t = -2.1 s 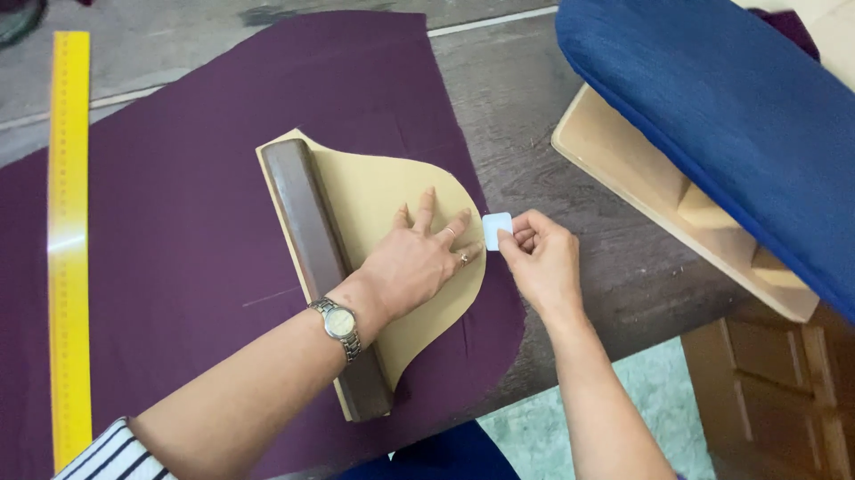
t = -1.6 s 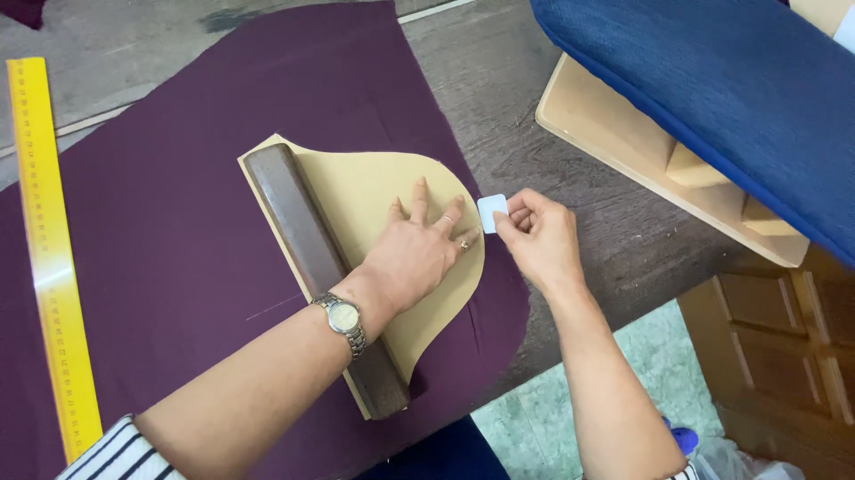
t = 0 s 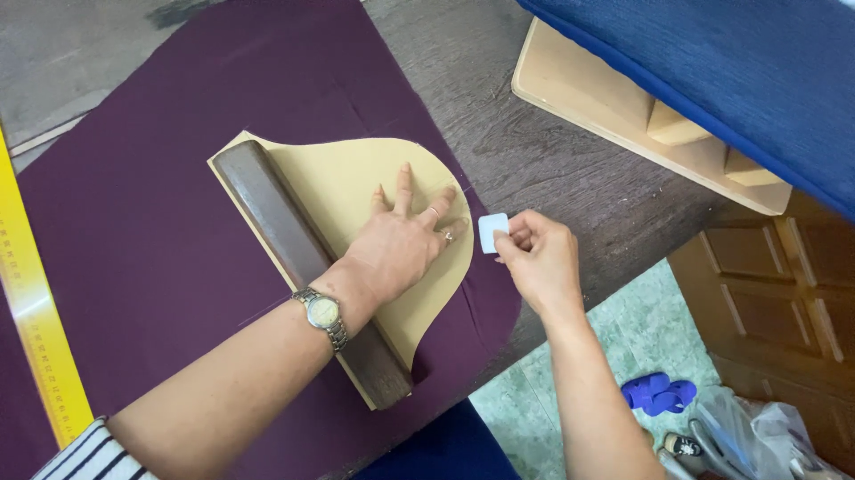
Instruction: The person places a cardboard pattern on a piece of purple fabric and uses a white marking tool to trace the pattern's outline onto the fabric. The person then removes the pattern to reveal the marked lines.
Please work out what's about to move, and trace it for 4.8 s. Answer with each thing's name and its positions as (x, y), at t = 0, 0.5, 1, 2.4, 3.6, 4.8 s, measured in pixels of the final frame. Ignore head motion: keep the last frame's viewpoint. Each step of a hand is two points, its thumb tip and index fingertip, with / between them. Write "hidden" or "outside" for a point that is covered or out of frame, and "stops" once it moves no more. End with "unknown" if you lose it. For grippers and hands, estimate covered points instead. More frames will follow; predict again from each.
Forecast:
white square tailor's chalk: (494, 232) (485, 221) (492, 241) (489, 236) (489, 250) (487, 267)
left hand: (422, 243)/(457, 227) (420, 247)/(455, 234) (416, 248)/(455, 234) (422, 258)/(460, 249) (421, 259)/(459, 257) (424, 285)/(454, 274)
right hand: (499, 237)/(497, 235) (495, 229)/(492, 226) (499, 247)/(494, 244) (496, 240)/(494, 242) (494, 256)/(489, 257) (492, 273)/(485, 274)

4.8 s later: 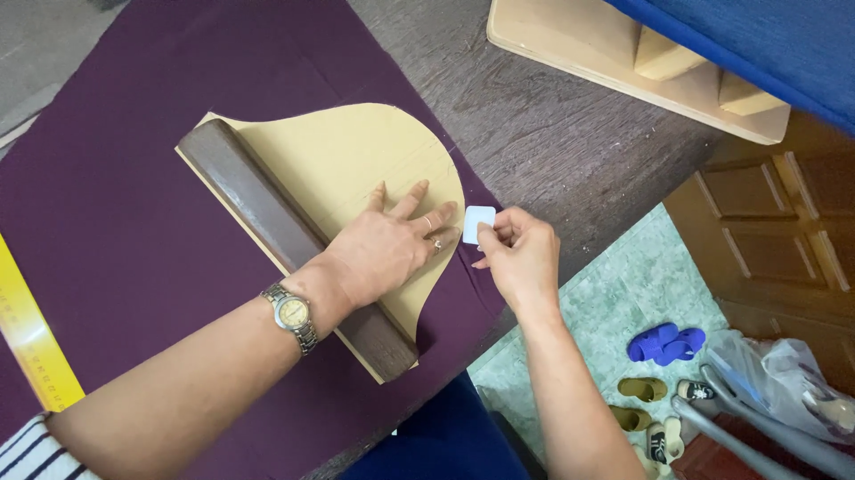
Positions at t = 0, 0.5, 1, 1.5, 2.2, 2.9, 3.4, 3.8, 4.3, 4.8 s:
white square tailor's chalk: (480, 225) (484, 244) (476, 242) (471, 245) (468, 261) (466, 260) (471, 261) (467, 261) (463, 281) (458, 280)
left hand: (416, 251)/(447, 237) (414, 253)/(442, 242) (417, 254)/(442, 245) (425, 258)/(438, 246) (431, 264)/(441, 244) (429, 269)/(443, 243) (429, 269)/(440, 244) (430, 273)/(442, 246) (429, 272)/(441, 245) (422, 281)/(432, 256)
right hand: (485, 231)/(478, 233) (487, 253)/(486, 246) (480, 248)/(486, 227) (476, 249)/(478, 229) (470, 267)/(478, 246) (469, 267)/(476, 247) (473, 268)/(480, 248) (469, 267)/(475, 249) (466, 288)/(473, 265) (460, 290)/(470, 263)

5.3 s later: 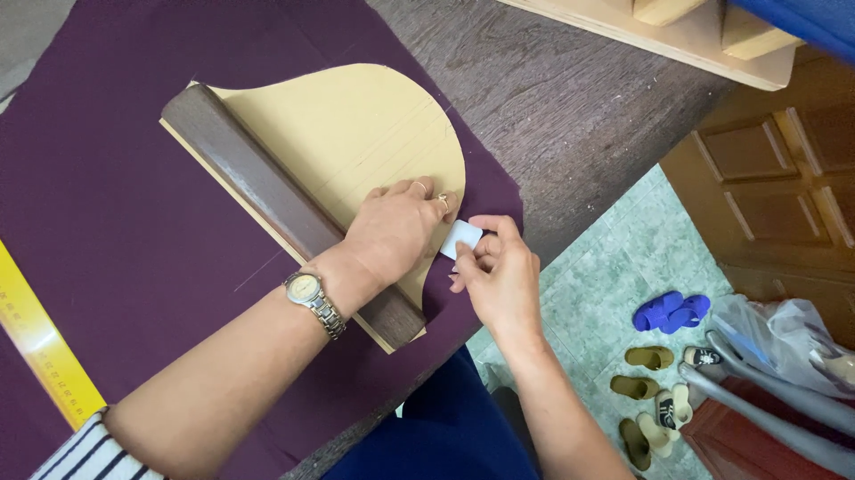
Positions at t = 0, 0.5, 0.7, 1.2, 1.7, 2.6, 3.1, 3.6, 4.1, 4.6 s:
white square tailor's chalk: (461, 241) (455, 264) (454, 259) (450, 262) (448, 281) (445, 301) (440, 300) (445, 322) (456, 305) (447, 314)
left hand: (426, 254)/(441, 220) (427, 254)/(441, 222) (423, 258)/(435, 232) (422, 261)/(433, 235) (419, 274)/(435, 236) (419, 284)/(437, 235) (412, 292)/(439, 223) (409, 295)/(438, 219) (407, 299)/(442, 219) (408, 303)/(442, 217)
right hand: (463, 248)/(470, 224) (456, 270)/(462, 248) (456, 265)/(461, 242) (450, 269)/(456, 247) (450, 287)/(452, 265) (448, 309)/(446, 285) (443, 306)/(443, 283) (452, 326)/(441, 302) (456, 317)/(454, 294) (451, 314)/(449, 317)

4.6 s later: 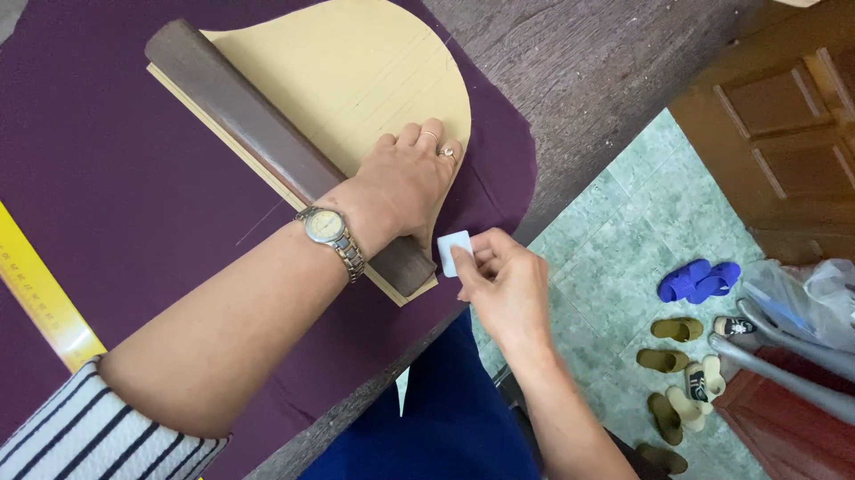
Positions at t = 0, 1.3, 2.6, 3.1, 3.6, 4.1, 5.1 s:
white square tailor's chalk: (456, 253) (460, 268) (444, 273) (450, 290) (447, 285) (466, 289) (449, 306)
left hand: (414, 248)/(446, 155) (426, 232)/(446, 152) (387, 333)/(422, 284) (387, 332)/(423, 281) (393, 333)/(410, 311) (390, 332)/(410, 312) (422, 282)/(441, 264)
right hand: (460, 252)/(458, 257) (463, 271)/(461, 279) (443, 271)/(452, 289) (447, 291)/(457, 307) (447, 290)/(448, 296) (470, 294)/(469, 297) (442, 307)/(455, 293)

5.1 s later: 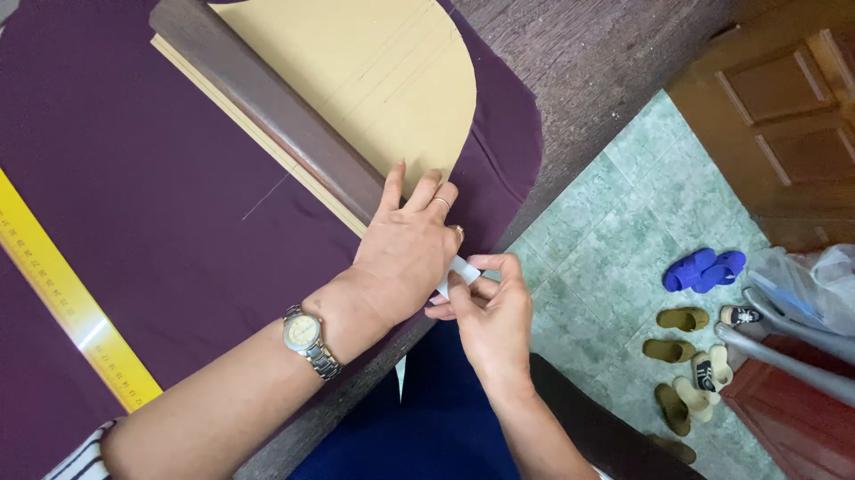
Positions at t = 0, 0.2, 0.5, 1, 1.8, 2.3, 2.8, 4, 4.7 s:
white square tailor's chalk: (460, 276) (458, 276) (456, 275) (456, 276) (472, 280) (483, 240) (462, 264) (475, 275) (401, 83)
left hand: (432, 253)/(450, 236) (434, 253)/(448, 238) (440, 266)/(448, 237) (440, 266)/(443, 238) (451, 258)/(458, 246) (419, 325)/(427, 288) (433, 320)/(435, 273) (429, 319)/(433, 276) (230, 231)/(232, 211)
right hand: (453, 276)/(466, 264) (453, 275)/(466, 264) (450, 274)/(464, 264) (453, 274)/(466, 265) (471, 285)/(482, 264) (482, 247)/(483, 245) (466, 270)/(468, 278) (480, 279)/(490, 291) (403, 88)/(410, 90)

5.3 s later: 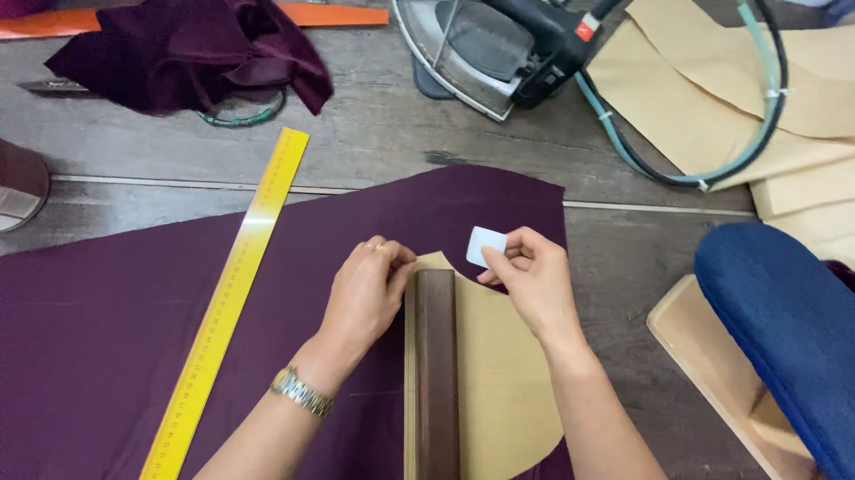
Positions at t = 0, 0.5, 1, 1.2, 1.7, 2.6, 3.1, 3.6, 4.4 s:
white square tailor's chalk: (486, 247) (462, 233) (458, 232) (457, 231) (455, 231) (454, 232) (452, 232) (490, 201) (456, 235)
left hand: (408, 267)/(410, 262) (429, 252)/(430, 248) (427, 250)/(427, 252) (428, 248)/(427, 252) (427, 247)/(428, 251) (419, 247)/(424, 253) (418, 244)/(424, 251) (415, 215)/(418, 197) (426, 249)/(422, 246)
right hand: (485, 253)/(490, 252) (459, 239)/(467, 241) (457, 238)/(462, 239) (457, 239)/(462, 240) (455, 236)/(460, 237) (455, 235)/(458, 235) (452, 236)/(455, 237) (491, 201)/(490, 205) (455, 236)/(460, 236)

